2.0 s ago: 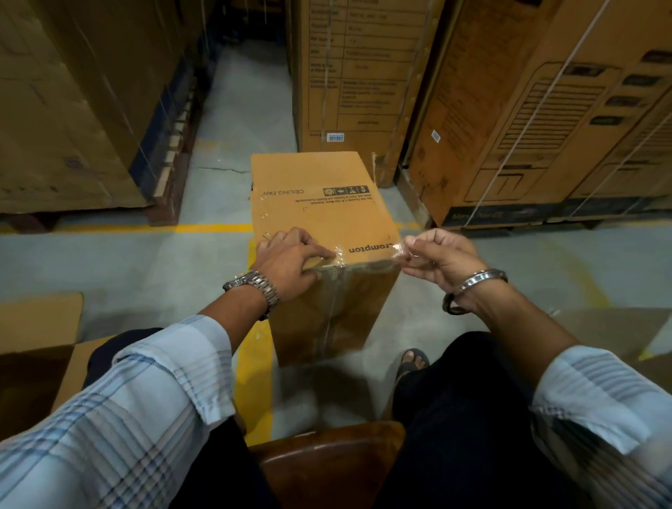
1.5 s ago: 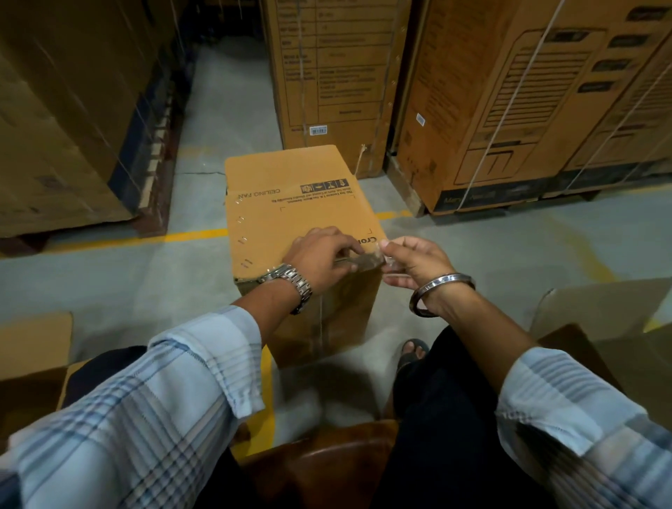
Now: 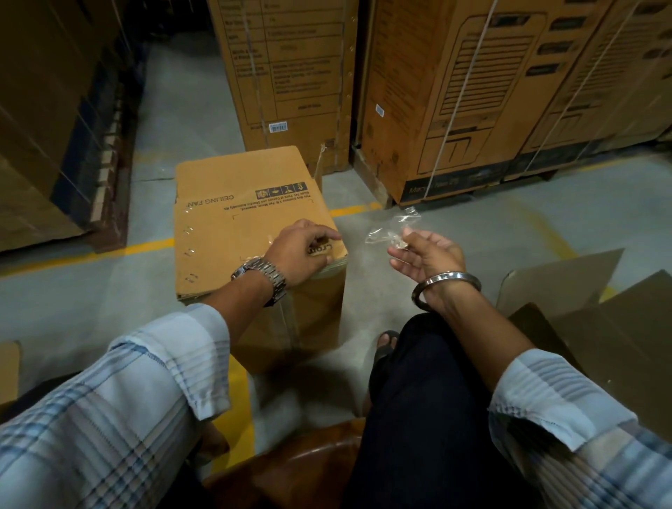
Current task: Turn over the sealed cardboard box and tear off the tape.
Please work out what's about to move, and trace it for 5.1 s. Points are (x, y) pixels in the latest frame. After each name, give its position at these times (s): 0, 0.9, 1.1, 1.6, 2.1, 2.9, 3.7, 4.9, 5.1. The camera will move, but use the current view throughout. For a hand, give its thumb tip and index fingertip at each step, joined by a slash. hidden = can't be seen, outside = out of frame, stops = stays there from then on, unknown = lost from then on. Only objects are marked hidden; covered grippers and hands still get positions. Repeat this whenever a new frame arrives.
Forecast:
Crompton ceiling fan cardboard box: (262, 257) (282, 256) (282, 256) (282, 256) (282, 256) (282, 256) (282, 256) (282, 256) (292, 260)
short piece of clear tape: (392, 230) (264, 251) (257, 248) (282, 252) (274, 260) (345, 220) hidden hidden hidden
left hand: (331, 256)/(340, 235) (264, 257)/(259, 238) (261, 256)/(257, 253) (276, 258)/(283, 253) (275, 267)/(267, 248) (334, 212)/(344, 219) outside (220, 245)/(223, 237) (232, 265)/(233, 243)
right hand: (401, 231)/(405, 235) (273, 257)/(262, 262) (266, 261)/(263, 258) (280, 234)/(288, 241) (277, 254)/(280, 250) (350, 216)/(351, 213) outside (259, 238)/(257, 221) (278, 247)/(268, 230)

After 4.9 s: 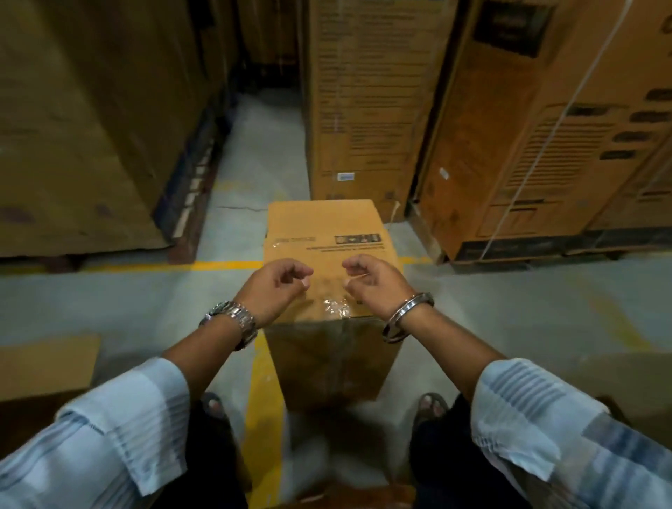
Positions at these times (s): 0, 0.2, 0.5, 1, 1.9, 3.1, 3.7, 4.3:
left hand: (309, 284)/(313, 277) (314, 302)/(316, 282) (333, 306)/(335, 292) (327, 314)/(335, 295) (335, 311)/(327, 320) (338, 310)/(325, 301) (340, 301)/(339, 302) (332, 309)/(339, 299)
right hand: (342, 282)/(341, 266) (353, 292)/(346, 274) (364, 292)/(356, 277) (362, 313)/(357, 291) (352, 323)/(359, 292) (352, 318)/(359, 291) (356, 315)/(359, 292) (344, 311)/(347, 309)

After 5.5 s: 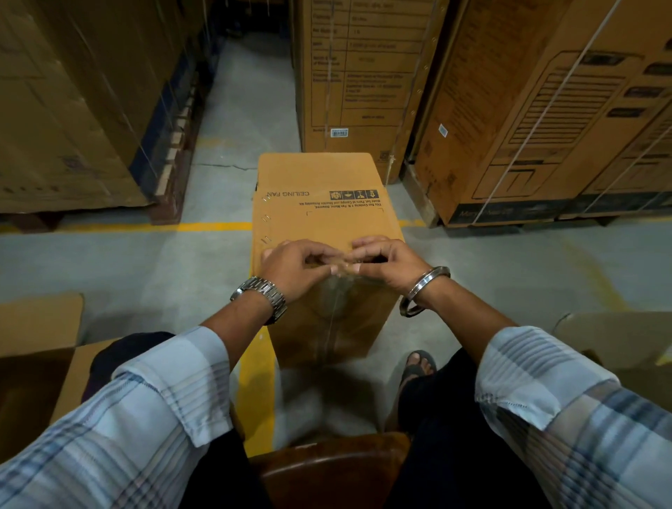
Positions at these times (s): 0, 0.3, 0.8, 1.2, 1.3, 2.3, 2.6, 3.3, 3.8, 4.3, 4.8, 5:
Crompton ceiling fan cardboard box: (326, 257) (326, 257) (327, 257) (325, 258) (324, 258) (325, 260) (327, 261) (334, 268) (346, 312) (365, 306) (359, 305) (350, 309)
long strip of clear tape: (339, 292) (339, 290) (339, 291) (335, 293) (333, 293) (332, 294) (337, 295) (350, 279) (363, 252) (390, 246) (373, 267) (370, 261)
left hand: (343, 263)/(340, 248) (337, 264)/(337, 263) (340, 273)/(341, 270) (322, 286)/(330, 283) (318, 281)/(329, 278) (311, 275)/(325, 259) (312, 276)/(326, 268) (341, 243)/(346, 234) (316, 219)/(329, 193) (364, 275)/(378, 251) (366, 256)/(363, 263) (369, 245)/(366, 252)
right hand: (351, 270)/(346, 258) (352, 282)/(348, 251) (348, 278)/(348, 261) (347, 277)/(347, 261) (346, 278)/(346, 259) (334, 289)/(340, 285) (351, 294)/(357, 291) (364, 265)/(362, 267) (384, 221)/(384, 225) (414, 207)/(414, 210) (385, 269)/(389, 239) (363, 279)/(368, 244)

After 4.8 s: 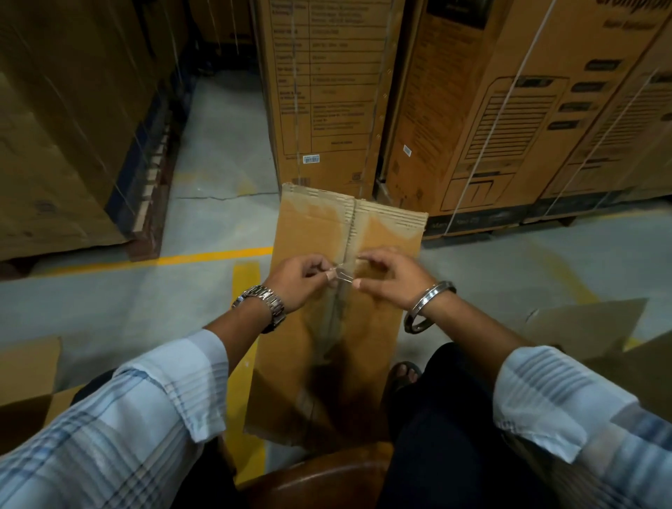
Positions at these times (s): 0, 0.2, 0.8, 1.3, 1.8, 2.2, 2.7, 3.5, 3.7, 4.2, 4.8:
Crompton ceiling fan cardboard box: (334, 320) (326, 325) (297, 345) (297, 345) (297, 345) (297, 345) (297, 345) (310, 332) (317, 332) (331, 325) (334, 322)
long strip of clear tape: (342, 283) (340, 278) (328, 274) (338, 280) (313, 307) (306, 318) (285, 377) (316, 323) (322, 312) (336, 312) (337, 322)
left hand: (335, 274)/(333, 280) (336, 263)/(334, 269) (318, 271)/(319, 244) (325, 312)/(326, 298) (303, 306)/(303, 299) (287, 371)/(287, 363) (279, 368)/(281, 367) (280, 355)/(276, 338) (298, 373)/(306, 344) (289, 345)/(305, 330) (292, 334)/(308, 322)
right hand: (353, 284)/(356, 256) (334, 296)/(337, 262) (339, 256)/(341, 249) (348, 267)/(352, 258) (317, 323)/(319, 319) (318, 319)/(323, 317) (281, 391)/(280, 390) (324, 322)/(329, 324) (329, 316)/(335, 312) (335, 343)/(343, 318) (363, 336)/(350, 316)

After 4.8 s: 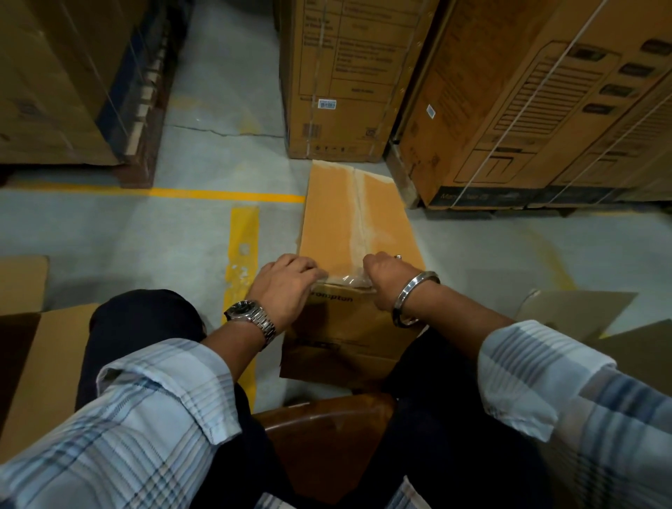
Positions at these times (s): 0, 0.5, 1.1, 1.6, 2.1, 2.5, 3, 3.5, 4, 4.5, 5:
Crompton ceiling fan cardboard box: (354, 275) (338, 280) (341, 299) (336, 298) stops
long strip of clear tape: (355, 276) (348, 243) (360, 195) (403, 167) (393, 183) (368, 198) (363, 183) (393, 157) (412, 160) (528, 178) outside
left hand: (308, 281)/(324, 272) (308, 256)/(317, 238) (327, 209)/(339, 198) (334, 200)/(338, 194) (352, 208)/(358, 153) (363, 183)/(356, 189) (363, 191)/(355, 172) (393, 164)/(387, 141) (405, 147)/(404, 136) (519, 174)/(522, 177) outside
right hand: (380, 292)/(369, 272) (356, 261)/(358, 256) (366, 203)/(376, 198) (399, 190)/(411, 191) (399, 201)/(394, 193) (370, 215)/(372, 203) (386, 191)/(382, 172) (399, 164)/(409, 153) (415, 176)/(416, 162) (543, 170)/(527, 170) outside

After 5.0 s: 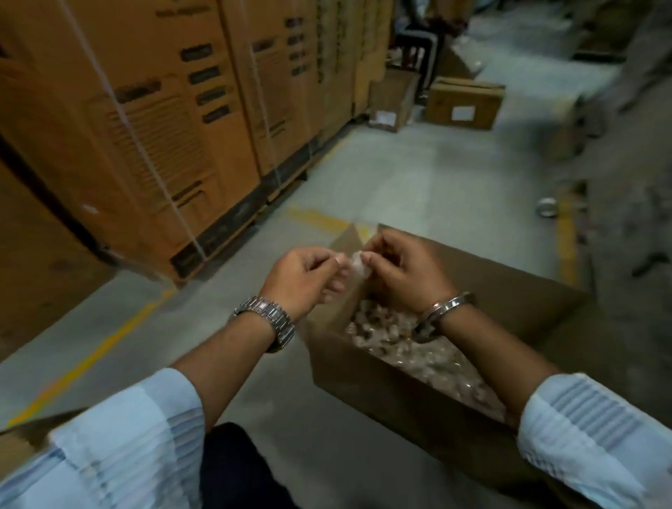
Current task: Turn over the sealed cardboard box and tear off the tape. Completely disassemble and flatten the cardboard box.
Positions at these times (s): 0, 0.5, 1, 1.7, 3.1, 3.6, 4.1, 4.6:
Crompton ceiling fan cardboard box: (26, 441) (26, 441) (26, 441) (26, 441) outside outside outside hidden
long strip of clear tape: (358, 264) (490, 292) hidden hidden hidden hidden hidden hidden
left hand: (342, 258)/(346, 269) (422, 289)/(430, 291) (384, 283)/(392, 284) outside unknown
right hand: (361, 254)/(365, 256) (503, 291)/(494, 280) (481, 267)/(475, 272) outside outside outside outside outside

